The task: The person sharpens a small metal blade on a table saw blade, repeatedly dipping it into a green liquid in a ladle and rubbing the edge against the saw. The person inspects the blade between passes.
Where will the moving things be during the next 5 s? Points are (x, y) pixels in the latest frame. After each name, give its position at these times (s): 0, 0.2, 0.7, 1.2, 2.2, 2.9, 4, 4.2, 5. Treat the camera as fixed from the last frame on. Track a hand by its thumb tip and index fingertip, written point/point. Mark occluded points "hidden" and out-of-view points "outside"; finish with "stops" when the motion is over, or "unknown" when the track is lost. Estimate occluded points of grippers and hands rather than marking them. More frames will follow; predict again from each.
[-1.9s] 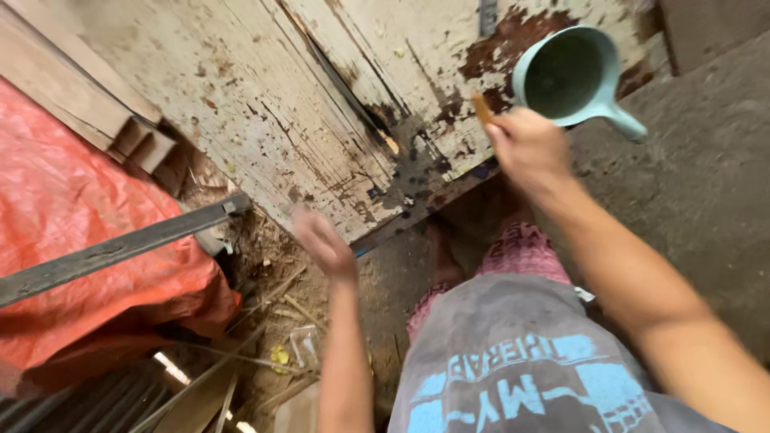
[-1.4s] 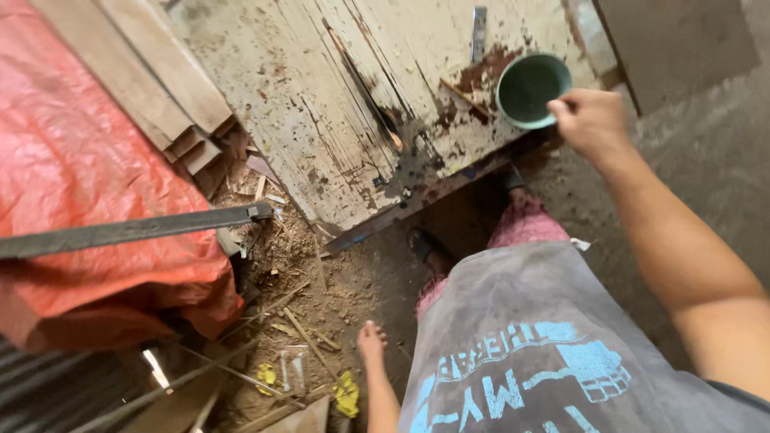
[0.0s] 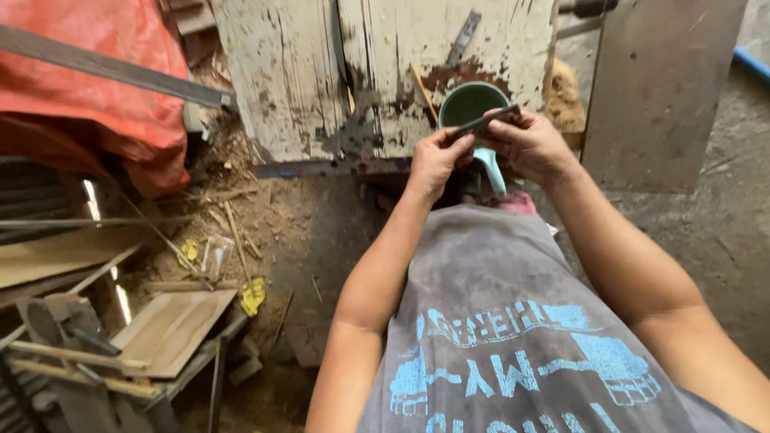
small slotted metal blade: (484, 123) (488, 129) (489, 140) (486, 145) (502, 150) (487, 144) (531, 173) (518, 166) (500, 209)
left hand: (468, 138)/(470, 134) (471, 143)/(472, 137) (466, 152)/(470, 137) (466, 158)/(472, 141) (509, 183)/(510, 170) (457, 149)/(454, 141) (511, 209)/(509, 194) (511, 206)/(515, 198) (491, 176)/(507, 172)
right hand: (498, 123)/(491, 117) (504, 128)/(497, 124) (505, 141)/(494, 132) (509, 138)/(499, 126) (525, 166)/(493, 115) (528, 148)/(514, 144) (562, 160)/(541, 151) (538, 162)/(513, 135) (512, 219)/(481, 214)

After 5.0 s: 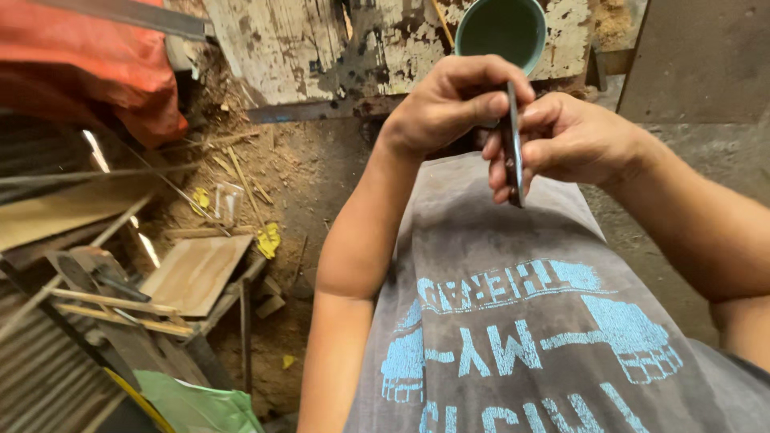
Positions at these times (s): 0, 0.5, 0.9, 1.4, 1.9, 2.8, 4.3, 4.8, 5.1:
small slotted metal blade: (515, 144) (546, 81) (529, 107) (525, 122) (512, 151) (519, 193) (513, 170) (501, 127) (520, 94)
thin wooden stick: (443, 22) (443, 22) (443, 22) (443, 22) hidden hidden hidden hidden outside
left hand: (503, 103)/(525, 96) (525, 130)/(519, 102) (516, 139)/(508, 140) (513, 147)/(503, 149) (471, 159)/(478, 146) (482, 219)/(484, 188) (482, 203)/(464, 191) (436, 80)/(437, 78) outside
right hand: (530, 157)/(492, 152) (544, 88)/(524, 87) (549, 80)/(530, 63) (561, 85)/(531, 83) (549, 147)/(542, 137) (553, 197)/(535, 175) (518, 175)/(515, 161) (519, 145)/(511, 137) (533, 114)/(527, 100)

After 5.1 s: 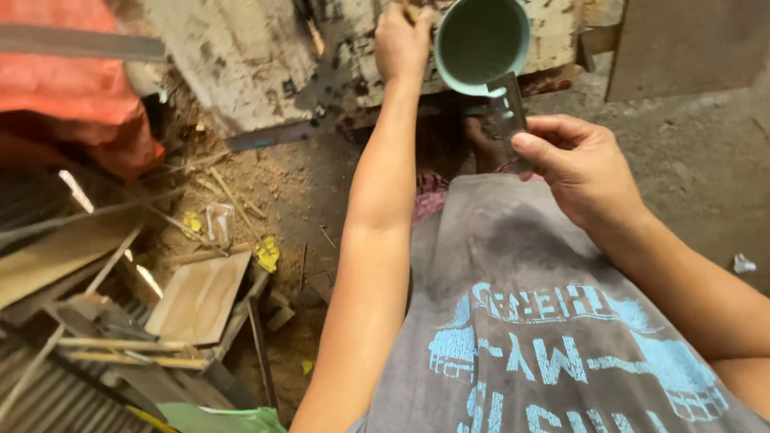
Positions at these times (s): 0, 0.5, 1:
small slotted metal blade: (510, 118) (464, 104) hidden
thin wooden stick: (410, 12) (352, 94) (438, 146)
left hand: (420, 9)/(404, 10) (382, 123)/(376, 96) (410, 182)/(403, 163)
right hand: (526, 140)/(519, 123) (486, 114)/(471, 91) (474, 97)/(464, 94)

